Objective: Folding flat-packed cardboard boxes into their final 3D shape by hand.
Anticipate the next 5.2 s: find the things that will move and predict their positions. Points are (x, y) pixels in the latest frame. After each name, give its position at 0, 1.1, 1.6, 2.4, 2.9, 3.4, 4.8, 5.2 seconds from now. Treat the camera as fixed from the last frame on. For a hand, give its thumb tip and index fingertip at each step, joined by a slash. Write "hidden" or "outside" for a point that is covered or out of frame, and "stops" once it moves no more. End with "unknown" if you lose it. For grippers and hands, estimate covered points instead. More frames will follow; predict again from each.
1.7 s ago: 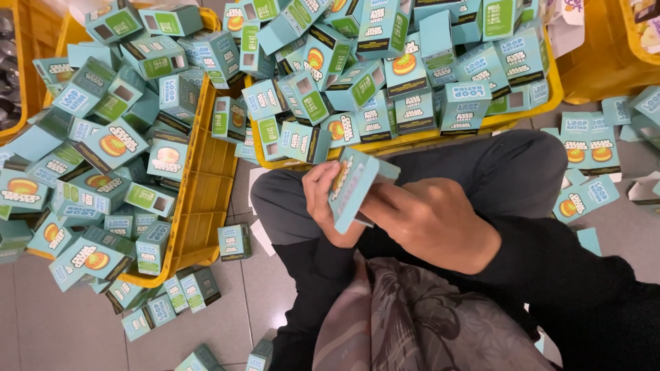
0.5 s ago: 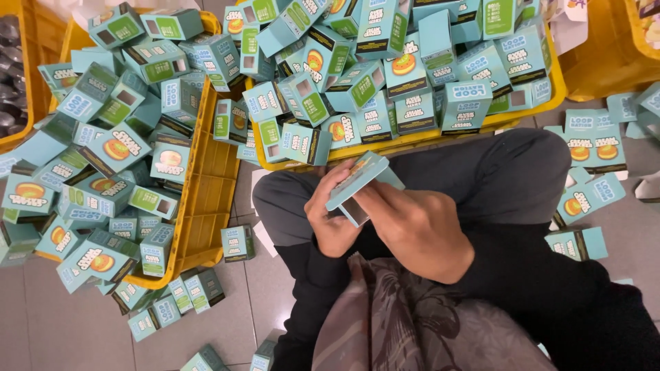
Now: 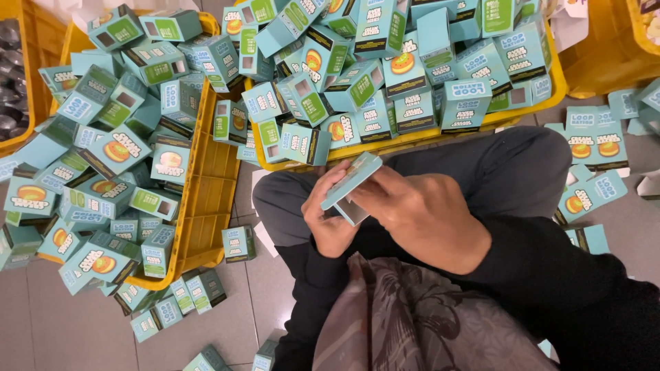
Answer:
teal cardboard box with burger print: (353, 189) (357, 186) (353, 187) (348, 192) (348, 195) (343, 194) (338, 172) (321, 168)
left hand: (370, 191)/(344, 172) (364, 190)/(335, 172) (367, 193)/(333, 178) (358, 207)/(324, 184) (342, 214)/(328, 185) (345, 225)/(328, 182) (353, 179)/(324, 165) (351, 183)/(319, 162)
right hand: (374, 173)/(361, 170) (369, 182)/(352, 190) (366, 198)/(341, 198) (360, 194)/(356, 203) (369, 192)/(345, 185) (362, 190)/(347, 192) (364, 179)/(349, 191) (341, 167)/(323, 156)

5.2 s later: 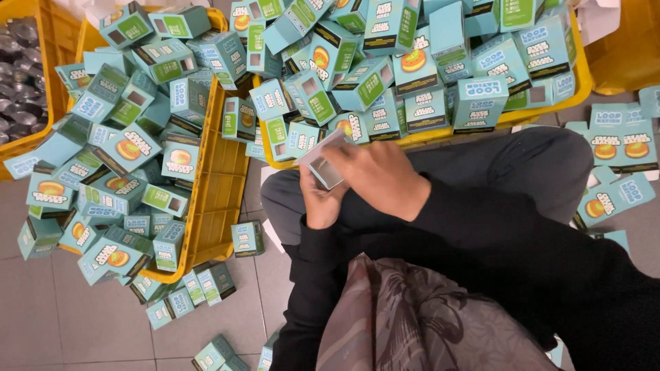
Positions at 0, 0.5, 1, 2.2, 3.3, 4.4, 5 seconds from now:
teal cardboard box with burger print: (327, 163) (336, 163) (341, 156) (341, 180) (376, 185) (381, 179) (392, 182)
left hand: (358, 178)/(326, 156) (356, 174)/(323, 154) (355, 164)/(327, 154) (375, 189)/(331, 163) (411, 212)/(322, 165) (406, 200)/(329, 159) (421, 203)/(363, 150)
right hand: (347, 162)/(329, 151) (351, 158)/(341, 158) (350, 155)/(336, 158) (357, 207)/(335, 171) (387, 192)/(411, 156) (384, 165)/(382, 156) (395, 180)/(389, 156)

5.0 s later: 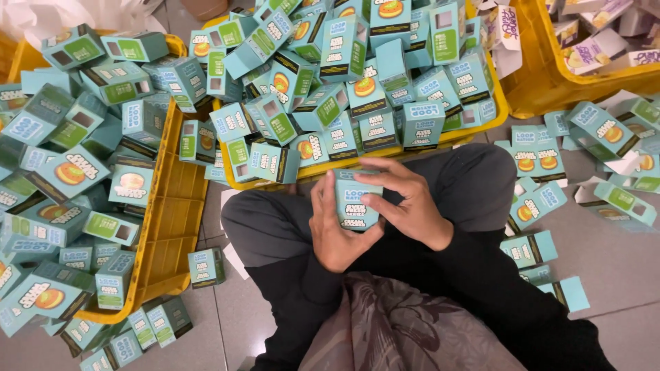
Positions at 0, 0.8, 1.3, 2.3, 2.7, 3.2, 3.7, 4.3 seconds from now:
teal cardboard box with burger print: (358, 198) (370, 199) (370, 200) (375, 216) (381, 219) (388, 225) (371, 220) (364, 220)
left hand: (384, 218)/(329, 169) (394, 219)/(348, 173) (389, 221)/(328, 174) (380, 236)/(351, 181) (381, 239)/(355, 186) (388, 246)/(359, 193) (379, 242)/(337, 180) (373, 238)/(327, 217)
right hand: (360, 196)/(354, 174) (372, 195)/(379, 180) (372, 198)/(370, 172) (380, 199)/(368, 188) (381, 209)/(373, 192) (384, 214)/(370, 199) (375, 201)/(362, 187) (384, 214)/(368, 216)

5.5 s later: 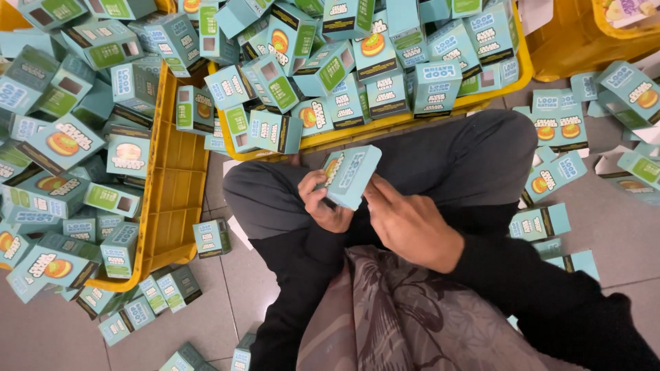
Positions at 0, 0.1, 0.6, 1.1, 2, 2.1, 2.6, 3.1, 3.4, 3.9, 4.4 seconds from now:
left hand: (355, 179)/(325, 187) (362, 187)/(326, 186) (367, 189)/(326, 196) (372, 199)/(343, 190) (377, 202)/(345, 185) (379, 204)/(344, 183) (354, 192)/(312, 168) (372, 198)/(325, 176) (376, 199)/(313, 167) (376, 195)/(310, 167) (368, 184)/(300, 157)
right hand: (373, 203)/(357, 184) (370, 208)/(345, 193) (361, 196)/(357, 195) (364, 202)/(358, 188) (366, 195)/(369, 158) (365, 193)/(360, 172) (358, 187)/(359, 138) (355, 188)/(359, 178) (355, 188)/(356, 168) (355, 175)/(346, 169) (357, 185)/(341, 160)

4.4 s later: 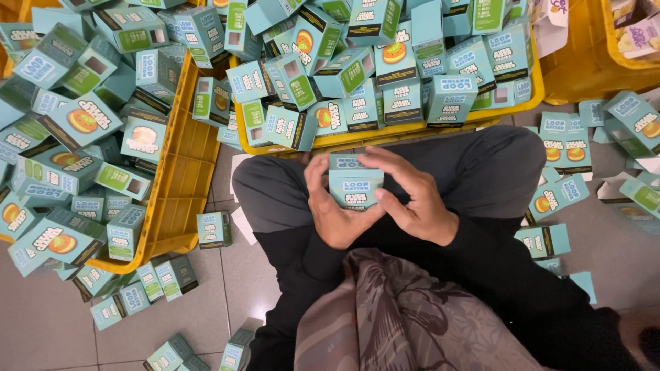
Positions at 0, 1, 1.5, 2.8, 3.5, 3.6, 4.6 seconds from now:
teal cardboard box with burger print: (355, 181) (364, 185) (374, 198) outside stops
teal cardboard box with burger print: (565, 142) (565, 142) (565, 142) (565, 142) (545, 137) (543, 135) (393, 171)
left hand: (384, 187)/(321, 154) (391, 196)/(348, 177) (389, 221)/(370, 194) (363, 203)/(362, 186) (360, 200)/(358, 184) (361, 201)/(358, 184) (401, 208)/(393, 154)
right hand: (375, 186)/(362, 160) (376, 191)/(377, 176) (383, 220)/(378, 189) (656, 92)/(652, 95) (542, 156)/(551, 156) (534, 154)/(544, 161) (416, 167)/(405, 135)

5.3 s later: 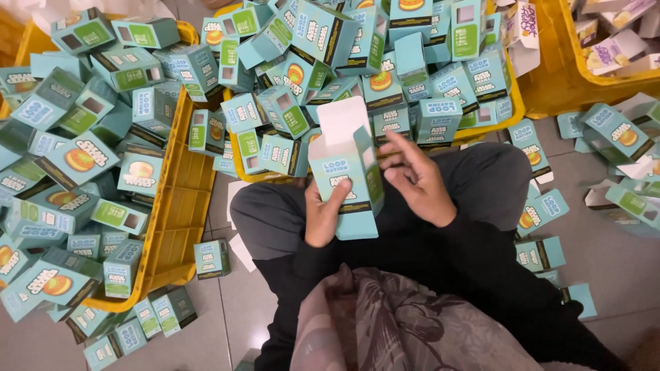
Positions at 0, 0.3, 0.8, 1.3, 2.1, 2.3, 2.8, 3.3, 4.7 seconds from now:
teal cardboard box with burger print: (348, 175) (354, 180) (342, 190) (370, 179) (363, 192) (356, 188) (351, 191) (349, 191) (344, 203)
left hand: (350, 184)/(345, 185) (361, 196)/(350, 170) (332, 176)/(317, 145) (370, 207)/(322, 151) (366, 201)/(340, 164) (386, 216)/(330, 162) (376, 219)/(325, 168) (373, 216)/(314, 165) (270, 209)/(250, 192)
right hand: (385, 170)/(388, 133) (372, 187)/(381, 127) (381, 187)/(361, 141) (378, 186)/(390, 124) (370, 180)/(383, 180) (360, 185)/(377, 182) (354, 202)/(357, 166) (360, 173)/(355, 164) (364, 173)/(362, 142)

